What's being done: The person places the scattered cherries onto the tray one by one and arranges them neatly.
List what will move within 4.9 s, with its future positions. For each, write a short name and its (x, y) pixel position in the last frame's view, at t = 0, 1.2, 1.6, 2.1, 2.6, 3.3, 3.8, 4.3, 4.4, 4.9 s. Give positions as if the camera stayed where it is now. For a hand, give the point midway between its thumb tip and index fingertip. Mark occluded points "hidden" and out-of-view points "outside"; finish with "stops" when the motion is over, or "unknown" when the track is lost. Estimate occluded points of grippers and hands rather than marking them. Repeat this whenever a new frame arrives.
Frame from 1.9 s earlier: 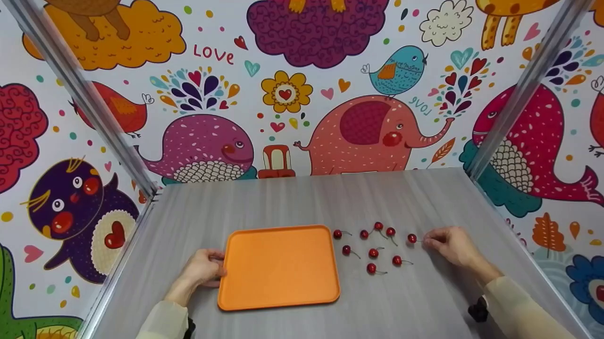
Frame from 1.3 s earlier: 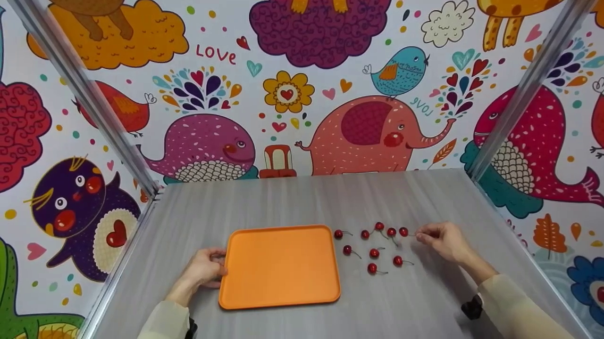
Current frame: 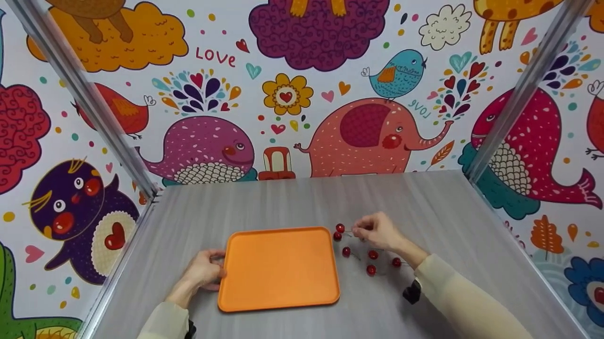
red cherry with stem: (340, 228) (294, 236) (282, 241) (261, 251) (250, 249) (242, 251) stops
right hand: (353, 236) (307, 241) (294, 246) (273, 255) (262, 252) (253, 253) (251, 252) (251, 246) (252, 246) (259, 246)

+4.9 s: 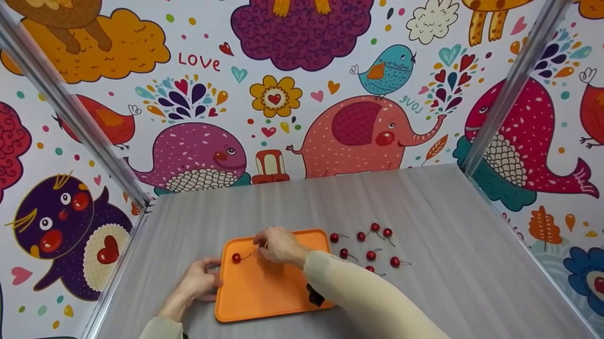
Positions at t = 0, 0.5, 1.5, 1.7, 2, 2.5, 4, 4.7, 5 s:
right hand: (255, 252) (267, 255) (306, 255) (320, 253) (339, 253) (364, 253) (404, 267) (400, 266) (395, 263)

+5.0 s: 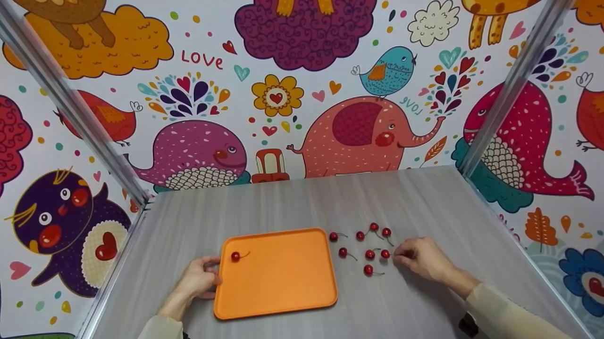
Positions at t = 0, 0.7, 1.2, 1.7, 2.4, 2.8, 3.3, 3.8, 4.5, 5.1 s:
red cherry with stem: (385, 253) (365, 251) (344, 255) (326, 259) (298, 260) (279, 262) (261, 264) (247, 268) (238, 272) (237, 272)
right hand: (394, 263) (375, 259) (354, 262) (336, 264) (307, 264) (290, 266) (270, 268) (258, 272) (249, 276) (248, 275)

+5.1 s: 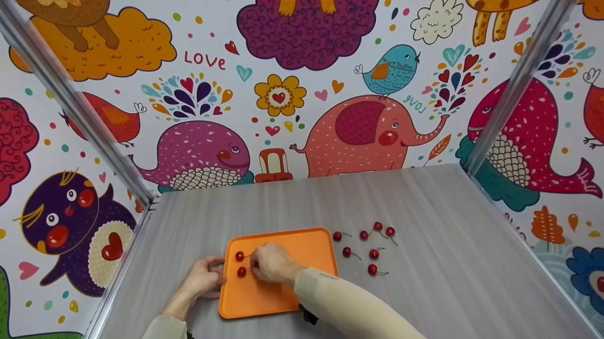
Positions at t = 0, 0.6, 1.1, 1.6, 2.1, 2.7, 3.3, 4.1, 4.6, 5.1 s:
right hand: (253, 275) (249, 278) (248, 280) (251, 275) (254, 274) (263, 274) (276, 271) (316, 259) (350, 254) (377, 264)

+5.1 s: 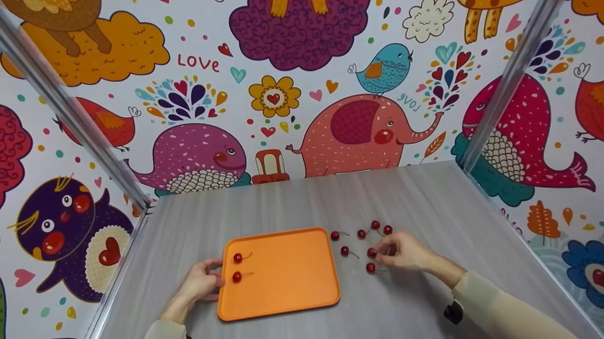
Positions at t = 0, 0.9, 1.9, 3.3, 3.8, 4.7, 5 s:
red cherry with stem: (371, 267) (370, 268) (358, 271) (305, 276) (284, 279) (250, 294) (240, 299)
right hand: (375, 262) (378, 277) (364, 278) (312, 280) (291, 282) (256, 296) (248, 301)

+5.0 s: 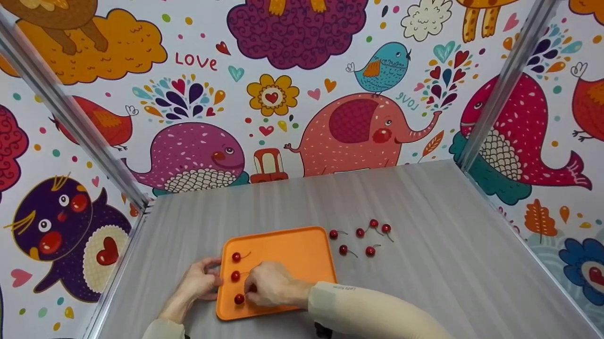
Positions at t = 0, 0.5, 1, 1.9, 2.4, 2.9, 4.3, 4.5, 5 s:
right hand: (246, 300) (242, 302) (241, 304) (247, 305) (261, 293) (282, 273) (357, 240) (369, 238) (389, 242)

